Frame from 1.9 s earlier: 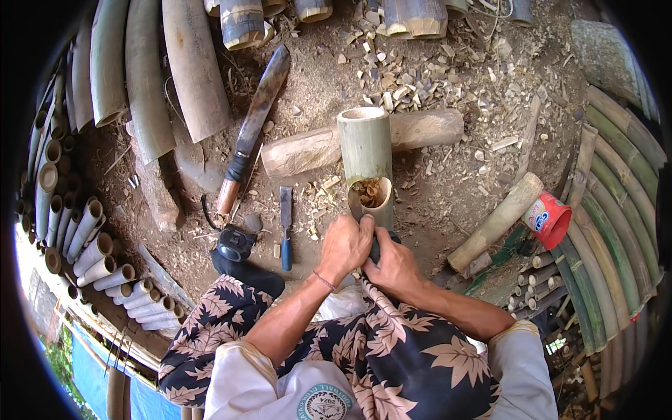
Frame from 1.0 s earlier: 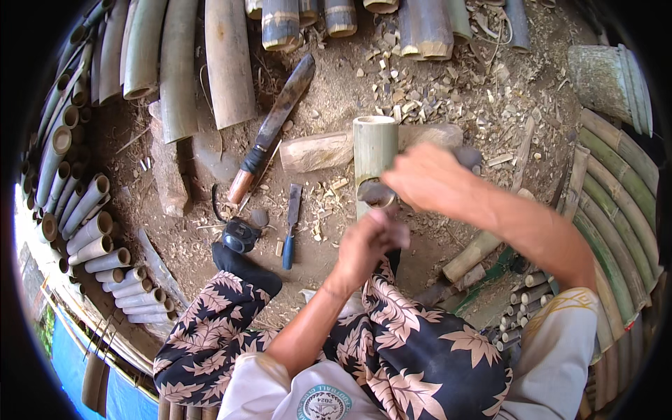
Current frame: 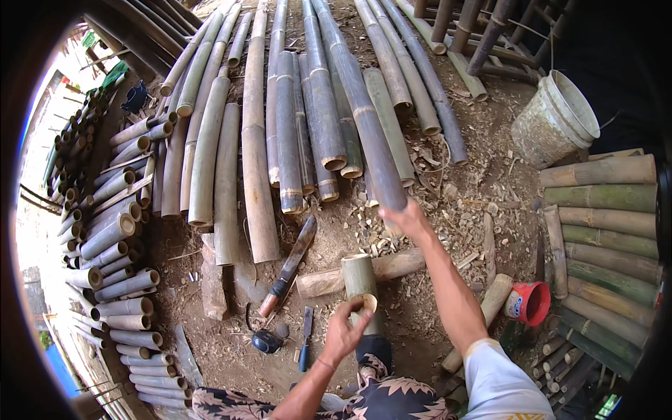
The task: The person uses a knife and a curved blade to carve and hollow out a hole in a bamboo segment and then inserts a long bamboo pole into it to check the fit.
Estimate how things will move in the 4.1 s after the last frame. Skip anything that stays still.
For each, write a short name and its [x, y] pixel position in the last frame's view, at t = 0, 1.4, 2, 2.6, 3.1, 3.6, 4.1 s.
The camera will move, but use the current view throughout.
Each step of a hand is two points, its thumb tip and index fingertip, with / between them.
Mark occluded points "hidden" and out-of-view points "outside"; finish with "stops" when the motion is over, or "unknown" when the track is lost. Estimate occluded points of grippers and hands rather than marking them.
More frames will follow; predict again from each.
short curved knife: hidden [365, 346] [365, 346] [365, 346] [435, 301] [380, 338] [411, 328]
long dark bamboo pole: [362, 115] hidden [528, 377] outside outside outside outside
left hand: [372, 313]/[361, 300] outside outside [440, 419]/[461, 389] outside outside/[426, 413] outside/[409, 409]
right hand: [380, 214]/[390, 202] [366, 316]/[368, 284] [574, 372]/[599, 347] [572, 316]/[597, 281] [440, 287]/[448, 266] [393, 329]/[387, 317] [412, 294]/[405, 296]

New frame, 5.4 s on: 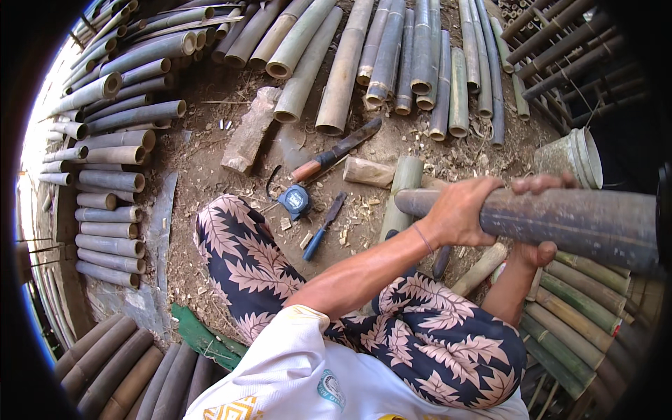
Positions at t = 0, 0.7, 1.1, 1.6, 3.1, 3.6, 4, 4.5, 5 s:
short curved knife: [442, 260] [442, 260] [442, 260] [442, 260] [388, 251] [395, 233] [403, 246] [393, 245] [441, 168]
long dark bamboo pole: [546, 218] [506, 123] [421, 90] [432, 76] [444, 115] stops
left hand: [493, 236]/[502, 184] [377, 255]/[356, 210] [372, 302]/[337, 273] [428, 154]/[403, 136] [398, 227]/[389, 246] [408, 217]/[409, 233] [405, 227]/[406, 244] [397, 221]/[385, 237] [402, 190]/[415, 196]
right hand: [551, 252]/[566, 166] [599, 61]/[548, 48] [419, 87]/[403, 100] [459, 187]/[471, 185] [400, 249]/[402, 234] [409, 245]/[412, 229] [413, 239]/[411, 237] [395, 244]/[398, 230] [420, 191]/[424, 191]

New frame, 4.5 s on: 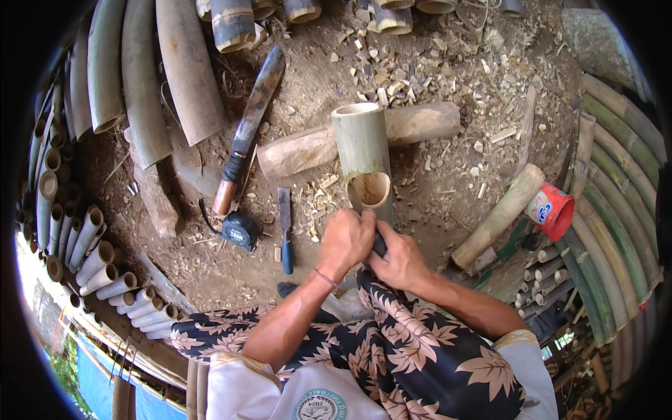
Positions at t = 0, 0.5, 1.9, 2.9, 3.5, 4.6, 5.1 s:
short curved knife: [376, 239] [422, 106] [474, 222] stops
green bamboo segment with hole: [363, 163] [363, 163] [368, 213] [375, 178] stops
machete with wooden handle: [249, 128] [249, 128] [249, 128] [249, 128] [377, 211] [443, 157] [417, 171]
short dark bamboo pole: [301, 10] [301, 10] [301, 10] [301, 10] [301, 10] [301, 10] outside
left hand: [370, 210]/[362, 233] [359, 172]/[382, 182] [379, 187]/[347, 162] [344, 160]/[312, 154] [325, 309]/[309, 271] [301, 77]/[280, 51] [312, 14]/outside
right hand: [374, 250]/[375, 223] [389, 167]/[397, 164] [415, 224]/[435, 202] [461, 242]/[479, 229] [381, 305]/[354, 234] [424, 190]/[443, 184] [421, 69]/[449, 40]

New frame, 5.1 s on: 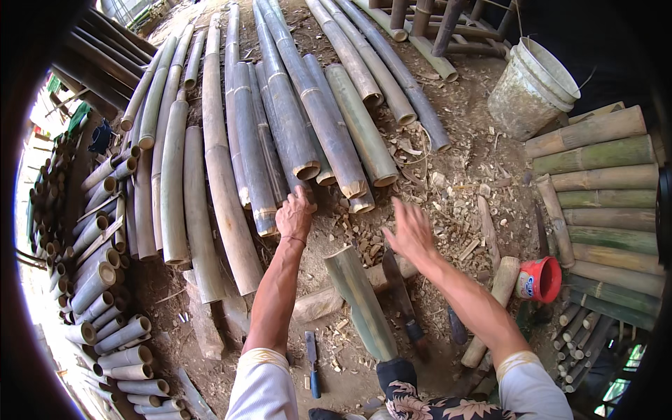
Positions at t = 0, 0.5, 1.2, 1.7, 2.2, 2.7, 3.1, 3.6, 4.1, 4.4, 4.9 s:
short dark bamboo pole: [281, 142] [276, 170] [265, 222] [296, 185] [248, 182] stops
short dark bamboo pole: [251, 147] [251, 147] [248, 144] [260, 221] [265, 262] [207, 380] [250, 384] [253, 335] [186, 335] [197, 357] [196, 370]
left hand: [311, 205]/[297, 193] [287, 251]/[288, 238] [273, 216]/[249, 217] [283, 299]/[289, 287] [292, 384]/[288, 344] [133, 388]/[145, 351] [173, 363]/[190, 340] [251, 348]/[259, 334] [236, 373]/[225, 344] [262, 391]/[224, 357] [276, 387]/[235, 355]
right hand: [387, 230]/[398, 201] [373, 206]/[379, 196] [273, 291]/[278, 274] [317, 250]/[334, 215] [315, 384]/[304, 341] outside/[338, 401] outside/[367, 413] outside/[349, 393] [394, 345]/[412, 315] [406, 329]/[419, 305] [367, 223]/[387, 203]

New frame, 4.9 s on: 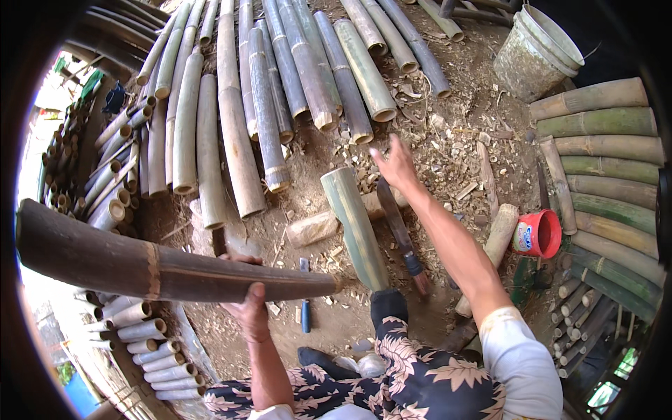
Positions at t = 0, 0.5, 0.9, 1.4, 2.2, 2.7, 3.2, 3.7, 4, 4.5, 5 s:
machete with wooden handle: [401, 236] [401, 236] [401, 236] [401, 236] [401, 236] [401, 236] [401, 236] [401, 236] [402, 230] [427, 239] [435, 241]
short dark bamboo pole: [189, 275] [210, 233] [273, 229] [288, 239] [285, 236] [286, 233] [267, 217] [244, 222] [192, 253] [205, 314] [207, 201]
short dark bamboo pole: [343, 79] [361, 99] [351, 139] [301, 223] [304, 227] [309, 215] [287, 108] stops
left hand: [260, 285]/[228, 256] [276, 282]/[256, 263] [282, 252]/[295, 242] [280, 250]/[299, 237] [284, 253]/[295, 241] [287, 246]/[288, 234] [277, 248]/[261, 233] [256, 233]/[240, 224] [245, 275]/[223, 258] [265, 309]/[225, 275] [254, 249]/[227, 221]
right hand: [371, 152]/[392, 138] [399, 142]/[365, 150] [392, 251]/[363, 235] [356, 292]/[339, 286] [348, 316]/[349, 285] [348, 310]/[353, 283] [308, 288]/[319, 238] [344, 333]/[344, 288] [406, 268]/[423, 242] [424, 266]/[431, 249] [435, 275]/[441, 266]

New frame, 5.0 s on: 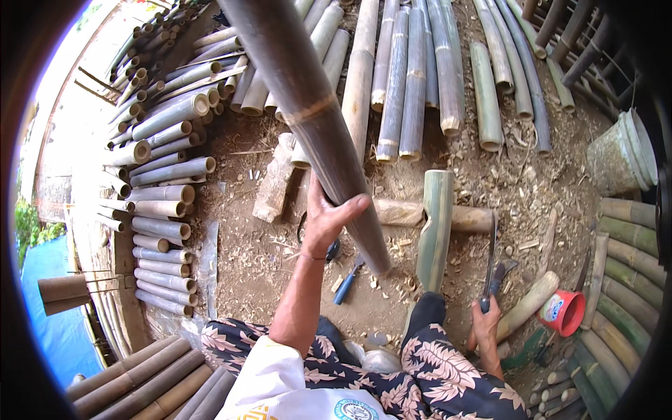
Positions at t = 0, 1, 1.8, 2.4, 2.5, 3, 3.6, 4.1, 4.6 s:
machete with wooden handle: [489, 273] [517, 256] [519, 273] [521, 261] [513, 262] [448, 224] [344, 206] [361, 193] [397, 229]
short dark bamboo pole: [326, 136] [373, 254] [393, 266] [378, 129] [377, 114] [383, 110] stops
pale wooden club: [523, 308] [523, 308] [523, 308] [523, 308] [523, 308] [523, 308] [523, 308] [528, 316] [561, 286]
left hand: [370, 199]/[345, 163] [347, 336]/[298, 251] [369, 362]/[312, 267] [405, 146]/[374, 134] [394, 124]/[360, 107] [453, 241]/[446, 237] [364, 229]/[357, 227] [368, 232]/[359, 223] [390, 235]/[362, 224]
right hand: [475, 303]/[482, 298] [510, 291]/[513, 284] [529, 277]/[533, 272] [523, 306]/[536, 271] [513, 304]/[530, 271] [467, 282]/[506, 250] [501, 321]/[520, 319] [508, 315]/[517, 313] [549, 329]/[545, 295]

